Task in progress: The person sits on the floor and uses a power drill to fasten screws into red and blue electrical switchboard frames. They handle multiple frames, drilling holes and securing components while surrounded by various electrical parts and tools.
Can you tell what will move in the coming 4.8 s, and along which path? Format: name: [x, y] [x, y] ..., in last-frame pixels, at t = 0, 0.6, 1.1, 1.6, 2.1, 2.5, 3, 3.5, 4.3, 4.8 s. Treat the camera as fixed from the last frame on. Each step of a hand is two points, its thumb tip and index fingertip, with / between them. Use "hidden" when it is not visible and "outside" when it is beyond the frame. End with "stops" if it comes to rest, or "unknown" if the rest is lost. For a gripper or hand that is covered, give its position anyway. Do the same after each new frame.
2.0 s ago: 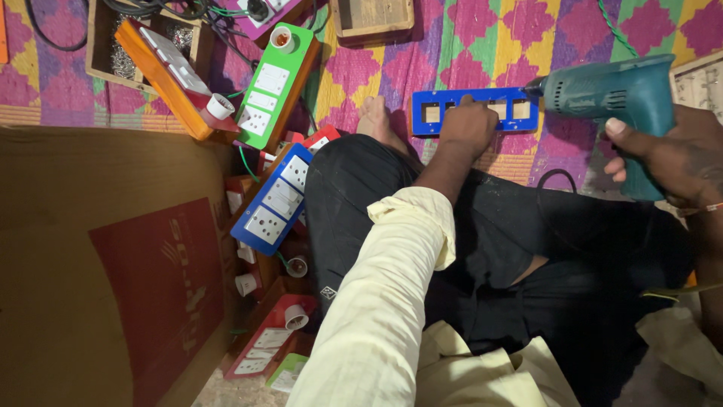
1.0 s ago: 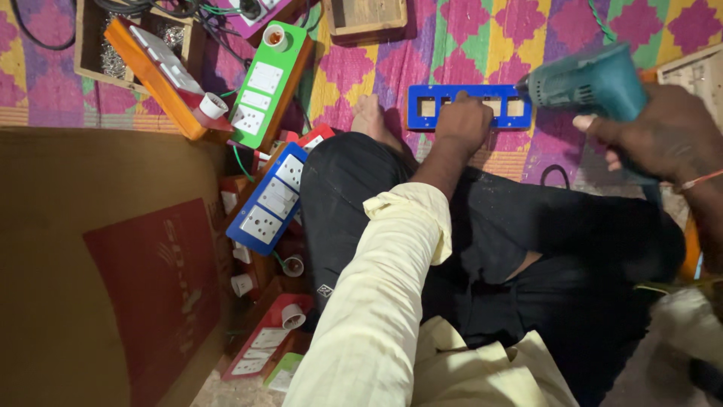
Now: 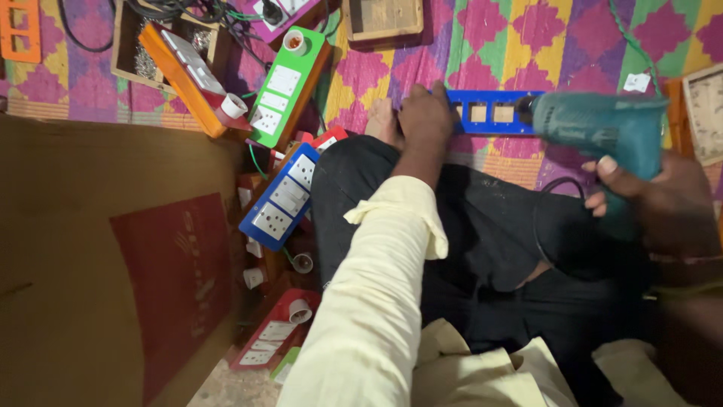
teal power drill: [610, 129] [587, 154] [583, 154] [577, 152] [565, 144] [564, 144] [605, 128] [587, 111] stops
blue-faced wooden switchboard box with empty cutouts: [486, 113] [536, 120] stops
left hand: [444, 103]/[437, 89] [464, 129]/[477, 91] [472, 117]/[480, 91] [470, 129]/[480, 91] [473, 122]/[481, 90] [478, 108]/[483, 91] stops
right hand: [599, 165]/[596, 170] [588, 188]/[584, 188] [582, 183]/[581, 188] [575, 187]/[578, 188] [556, 180]/[583, 189] [554, 181]/[577, 181] [595, 166]/[598, 169] [579, 141]/[585, 141] stops

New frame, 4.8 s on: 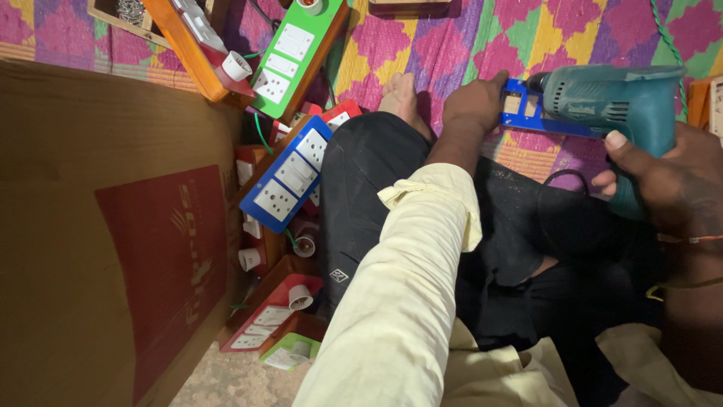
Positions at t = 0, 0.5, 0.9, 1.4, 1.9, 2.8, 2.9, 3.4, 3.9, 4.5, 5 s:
teal power drill: [622, 103] [625, 102] [627, 103] [628, 102] [629, 101] [619, 73] [617, 75] [659, 113] [690, 142] [682, 171] outside
blue-faced wooden switchboard box with empty cutouts: [556, 109] [556, 109] [555, 110] [555, 110] [556, 110] [561, 108] [561, 106] [562, 109] [555, 113] [541, 109] [534, 103]
left hand: [499, 92]/[505, 73] [498, 93]/[506, 71] [496, 94]/[507, 71] [498, 92]/[507, 70] [499, 92]/[508, 69] [497, 94]/[510, 70] [498, 94]/[508, 72] [497, 97]/[510, 68] [509, 93]/[498, 83] [489, 72]/[486, 65] [487, 108]/[480, 104]
right hand: [609, 136]/[616, 135] [608, 131]/[614, 136] [611, 134]/[614, 138] [611, 135]/[615, 139] [611, 136]/[615, 136] [606, 111]/[628, 119] [608, 117]/[635, 122] [654, 150]/[645, 148] [684, 209]/[654, 197] [697, 213]/[661, 194] [716, 223]/[694, 200]

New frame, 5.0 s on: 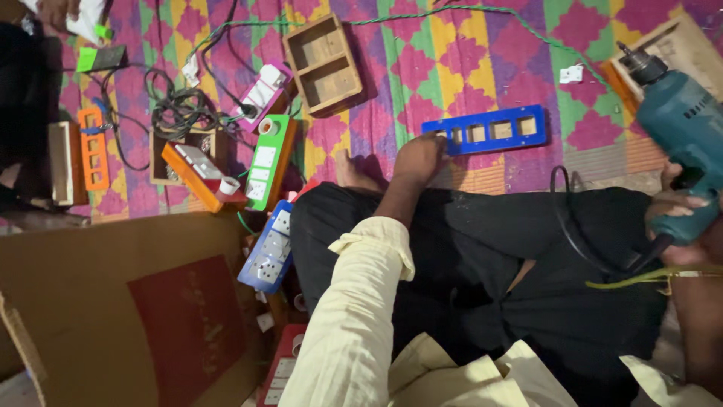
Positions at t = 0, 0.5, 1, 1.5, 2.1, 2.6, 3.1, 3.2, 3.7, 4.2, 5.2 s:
teal power drill: [689, 127] [682, 134] [674, 134] [672, 135] [677, 138] [664, 131] [676, 136] [678, 136] [681, 140] stops
blue-faced wooden switchboard box with empty cutouts: [485, 131] [484, 133] [490, 134] [486, 132] [490, 144] [498, 166] [509, 163] [513, 144] [505, 112] [495, 117] [494, 131]
left hand: [445, 149]/[441, 147] [434, 111]/[424, 117] [456, 131]/[449, 137] [449, 163]/[455, 129] [447, 181]/[449, 141] [475, 198]/[479, 161] [474, 203]/[460, 153] [478, 187]/[459, 138] [471, 168]/[446, 123] [481, 163]/[478, 138] [412, 166]/[465, 175]
right hand: [714, 179]/[678, 164] outside/[674, 173] [700, 184]/[673, 181] [711, 192]/[659, 181] outside/[667, 174] [703, 180]/[662, 171] [722, 186]/[665, 169] outside/[666, 167] outside/[674, 168] outside/[674, 170] outside/[670, 173]

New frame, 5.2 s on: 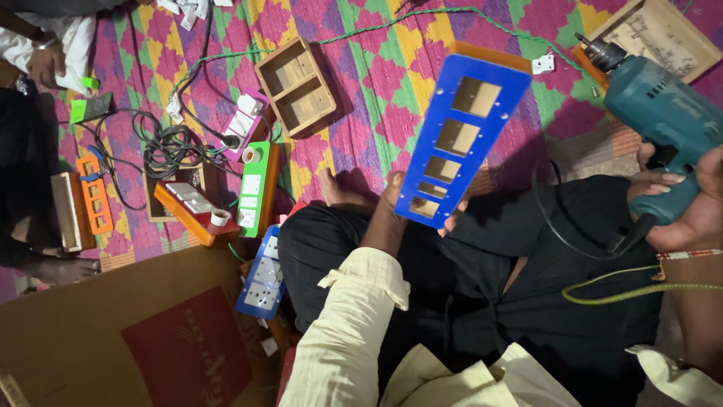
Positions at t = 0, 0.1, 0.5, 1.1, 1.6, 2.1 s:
teal power drill: [669, 113] [669, 113] [664, 112] [641, 97] [649, 118] [666, 77]
blue-faced wooden switchboard box with empty cutouts: [463, 133] [454, 134] [451, 138] [374, 83] outside outside
left hand: [394, 174]/[448, 176] [390, 173]/[445, 173] [382, 176]/[442, 167] [361, 100]/[400, 89] [321, 21]/[348, 35] [537, 254]/[543, 188]
right hand: outside/[659, 147] [722, 162]/[657, 149] [710, 165]/[658, 148] [672, 155]/[652, 148] [685, 176]/[658, 170] [705, 135]/[677, 127]

